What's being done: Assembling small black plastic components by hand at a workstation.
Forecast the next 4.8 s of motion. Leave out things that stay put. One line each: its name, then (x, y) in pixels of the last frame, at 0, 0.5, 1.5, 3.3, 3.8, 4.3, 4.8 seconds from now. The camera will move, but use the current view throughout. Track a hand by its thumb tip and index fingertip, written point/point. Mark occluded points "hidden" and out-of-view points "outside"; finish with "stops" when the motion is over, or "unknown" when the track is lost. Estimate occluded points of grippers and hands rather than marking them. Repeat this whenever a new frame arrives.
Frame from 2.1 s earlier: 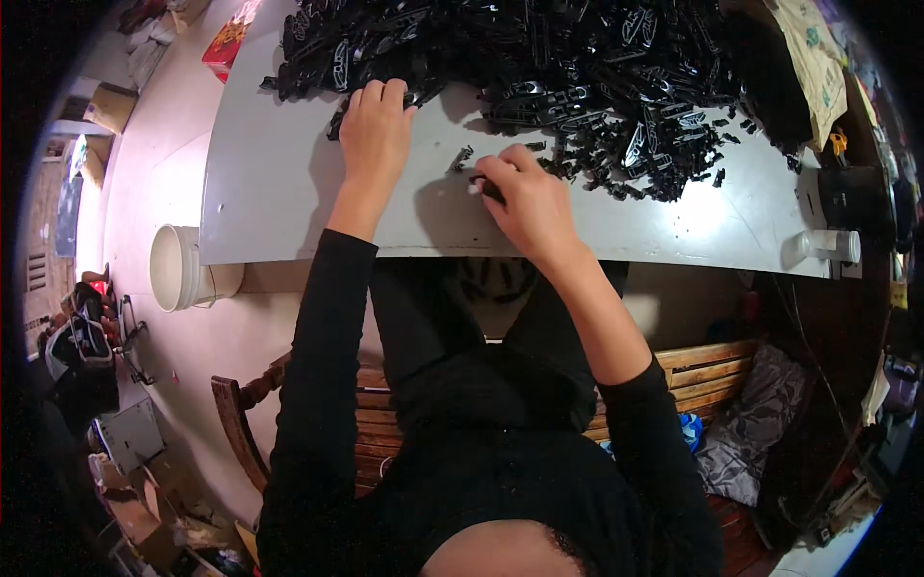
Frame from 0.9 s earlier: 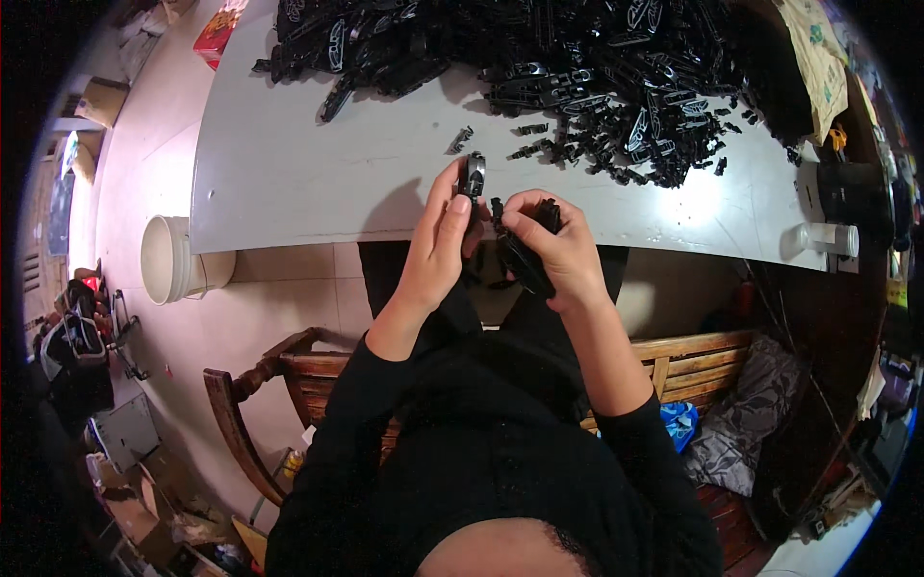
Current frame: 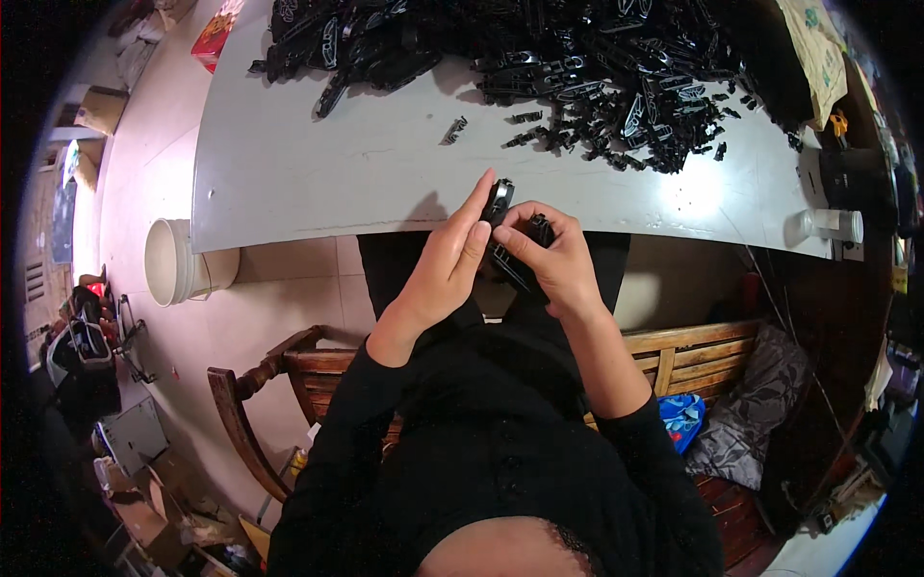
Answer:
long black plastic housing: (497, 206) (505, 245) hidden hidden hidden hidden hidden
long black plastic housing: hidden hidden hidden (478, 190) (509, 228) (517, 212) (520, 144)
long black plastic housing: hidden hidden (427, 122) (400, 122) (400, 122) (400, 122) (395, 149)
long black plastic housing: hidden hidden (401, 105) (383, 97) stops
small black plastic insert: (520, 140) (520, 140) (520, 140) (520, 140) (520, 140) (520, 140) (508, 166)
left hand: (488, 224)/(485, 169) (489, 268)/(500, 209) (424, 136)/(422, 108) (475, 216)/(473, 167) (493, 252)/(489, 189) (484, 220)/(478, 167) (414, 160)/(390, 152)
right hand: (498, 231)/(501, 229) (500, 251)/(507, 255) (462, 171)/(470, 160) (489, 218)/(487, 204) (507, 209)/(513, 219) (502, 205)/(511, 213) (516, 150)/(529, 137)

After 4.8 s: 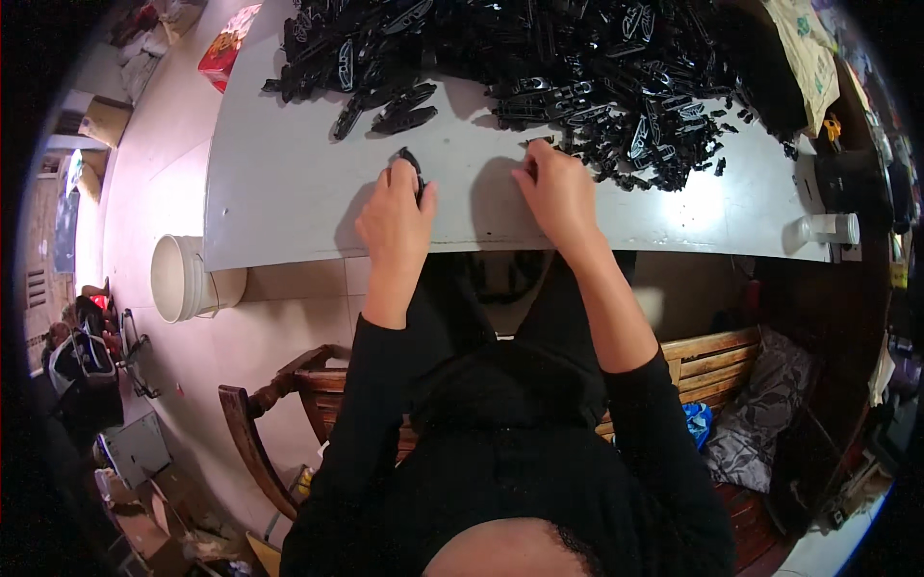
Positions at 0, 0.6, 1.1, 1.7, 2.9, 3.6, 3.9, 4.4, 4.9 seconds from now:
long black plastic housing: (530, 167) (556, 235) (540, 239) (562, 177) (537, 223) stops
long black plastic housing: (411, 173) (473, 206) (508, 234) hidden hidden hidden hidden hidden hidden
long black plastic housing: (407, 120) (407, 120) (407, 120) (410, 119) (415, 212) (447, 220) (459, 219) (465, 227) (462, 234)
small black plastic insert: (528, 188) (512, 224) hidden hidden hidden hidden hidden hidden hidden
small black plastic insert: (539, 141) (539, 141) (539, 141) (539, 141) (499, 185) stops
left hand: (428, 183)/(404, 176) (473, 223)/(475, 195) (497, 247)/(487, 193) (411, 148)/(406, 110) (387, 212)/(450, 201) (412, 217)/(478, 222) (419, 232)/(468, 214) (409, 248)/(450, 187) (417, 261)/(440, 189)
right hand: (526, 172)/(538, 160) (514, 231)/(519, 233) (501, 224)/(508, 226) (545, 151)/(549, 153) (505, 197)/(512, 205) stops

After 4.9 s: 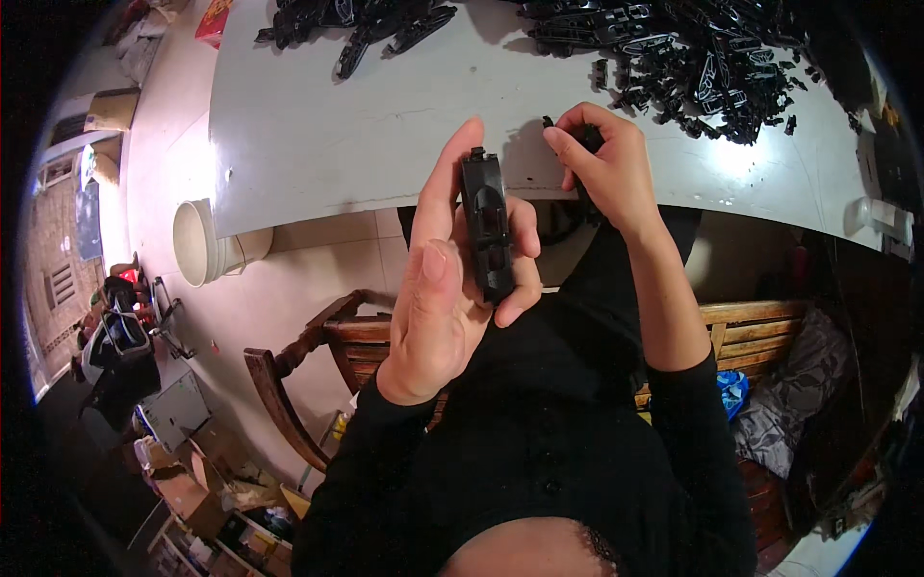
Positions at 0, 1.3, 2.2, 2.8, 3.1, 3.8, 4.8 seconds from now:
long black plastic housing: (586, 166) (581, 246) hidden hidden hidden hidden hidden
long black plastic housing: (487, 224) (517, 227) hidden hidden hidden hidden hidden
long black plastic housing: (352, 53) (352, 53) (352, 53) (359, 64) (383, 122) (534, 196) (535, 193)
small black plastic insert: hidden hidden hidden (678, 144) (655, 199) (621, 257) (604, 259)
left hand: (426, 242)/(466, 129) (527, 249)/(500, 160) (396, 112)/(388, 80) (358, 77)/(349, 73) (355, 122)/(397, 109) (597, 259)/(562, 199) (597, 263)/(548, 195)
right hand: (549, 133)/(558, 142) (529, 225)/(536, 219) (691, 154)/(692, 146) (671, 154)/(686, 152) (667, 208)/(663, 202) (649, 242)/(612, 227) (637, 262)/(606, 245)

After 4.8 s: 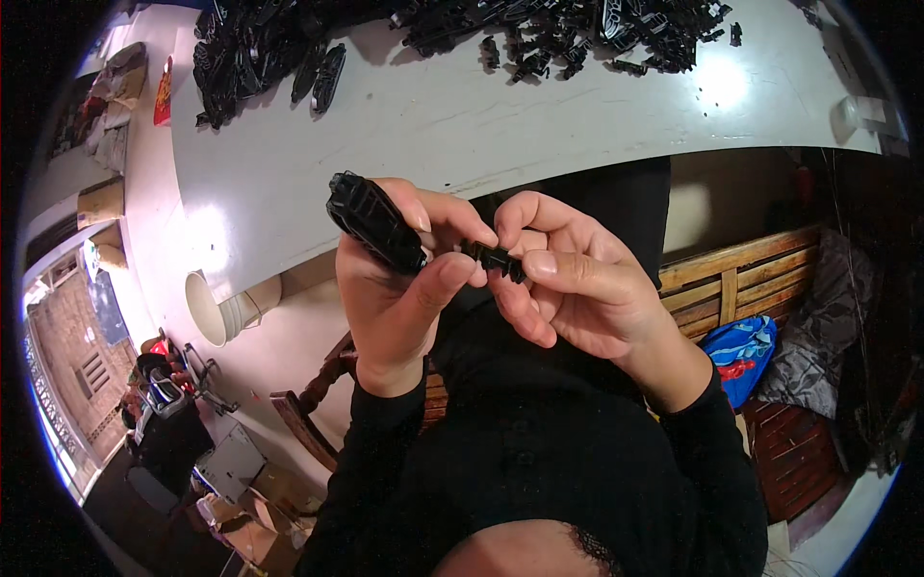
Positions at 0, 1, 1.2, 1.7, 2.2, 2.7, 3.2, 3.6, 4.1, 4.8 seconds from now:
long black plastic housing: (375, 224) (352, 272) (356, 279) (345, 313) (344, 350) (348, 342) (363, 332) (386, 329) (388, 322) (402, 283)
small black plastic insert: (492, 258) (501, 272) (500, 277) (491, 298) (497, 306) (505, 305) (515, 297) (526, 290) (526, 292) (519, 288)
left hand: (469, 269)/(413, 212) (456, 283)/(387, 255) (470, 303)/(388, 262) (464, 307)/(384, 281) (469, 323)/(385, 315) (472, 325)/(390, 309) (487, 319)/(400, 297) (503, 307)/(422, 290) (509, 307)/(421, 281) (508, 298)/(427, 260)
right hand: (538, 249)/(506, 238) (528, 299)/(531, 247) (523, 303)/(542, 262) (514, 324)/(531, 289) (519, 324)/(536, 290) (529, 325)/(549, 306) (537, 320)/(557, 283) (546, 308)/(561, 265) (544, 311)/(556, 270) (538, 312)/(532, 260)

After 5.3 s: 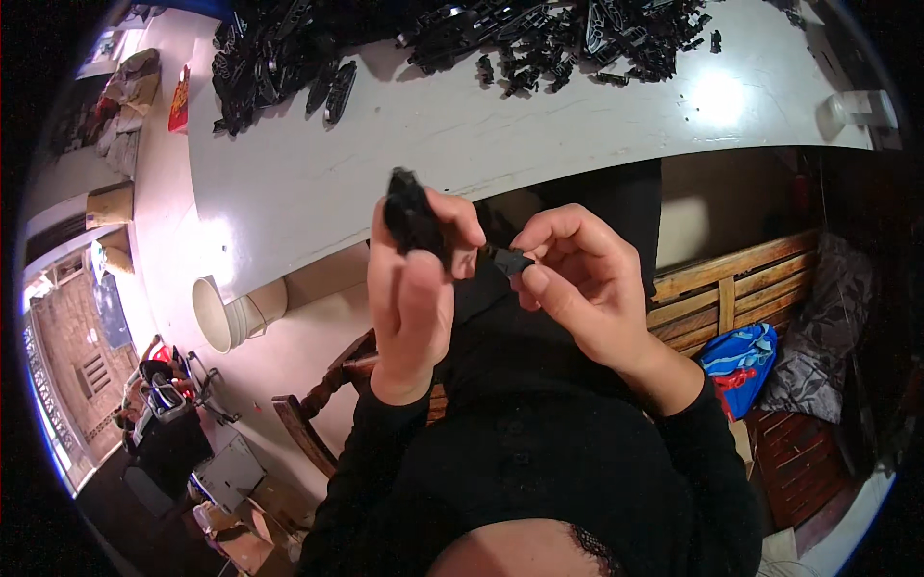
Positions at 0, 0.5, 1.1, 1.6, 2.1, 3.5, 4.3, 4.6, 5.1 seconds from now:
long black plastic housing: (413, 219) (475, 207) (481, 196) (516, 217) (561, 103) (554, 209) (561, 198) (561, 198) hidden
long black plastic housing: (341, 91) (341, 91) (341, 91) (341, 91) (334, 88) (439, 110) (460, 127) (482, 152) hidden
small black plastic insert: (508, 261) (513, 239) hidden hidden hidden hidden hidden hidden hidden
left hand: (451, 261)/(435, 212) (436, 224)/(468, 182) (478, 232)/(453, 157) (508, 243)/(493, 169) (354, 103)/(331, 79) (436, 166)/(441, 120) (491, 205)/(455, 133) (494, 226)/(473, 146) (463, 243)/(464, 197)
right hand: (526, 278)/(520, 244) (525, 253)/(526, 230) (503, 235)/(510, 230) (507, 225)/(522, 216) (552, 102)/(561, 89) (504, 205)/(509, 200) (494, 193)/(499, 192) (492, 203)/(512, 190) (573, 91)/(571, 78)

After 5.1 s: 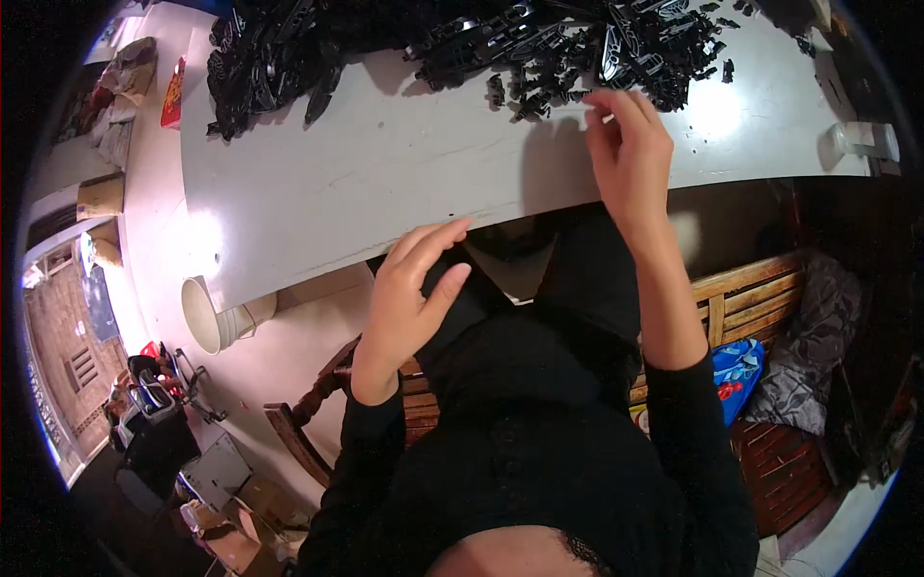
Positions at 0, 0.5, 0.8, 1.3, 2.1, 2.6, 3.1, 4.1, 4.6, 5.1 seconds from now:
small black plastic insert: (579, 97) (535, 192) (523, 246) (524, 265) (532, 273) (551, 270) (557, 270) (563, 294) (573, 304) (570, 295)
left hand: (468, 268)/(471, 222) (511, 248)/(495, 204) (502, 263)/(491, 246) (508, 286)/(479, 258) (511, 301)/(478, 269) (507, 296)/(488, 265) (509, 289)/(497, 258) (515, 300)/(503, 278) (521, 307)/(520, 290) (514, 311)/(525, 276)
right hand: (586, 118)/(585, 105) (555, 189)/(555, 170) (538, 244)/(545, 214) (536, 272)/(535, 234) (553, 277)/(529, 247) (575, 264)/(537, 248) (576, 264)/(539, 255) (581, 291)/(551, 262) (584, 297)/(557, 267) (580, 293)/(558, 267)

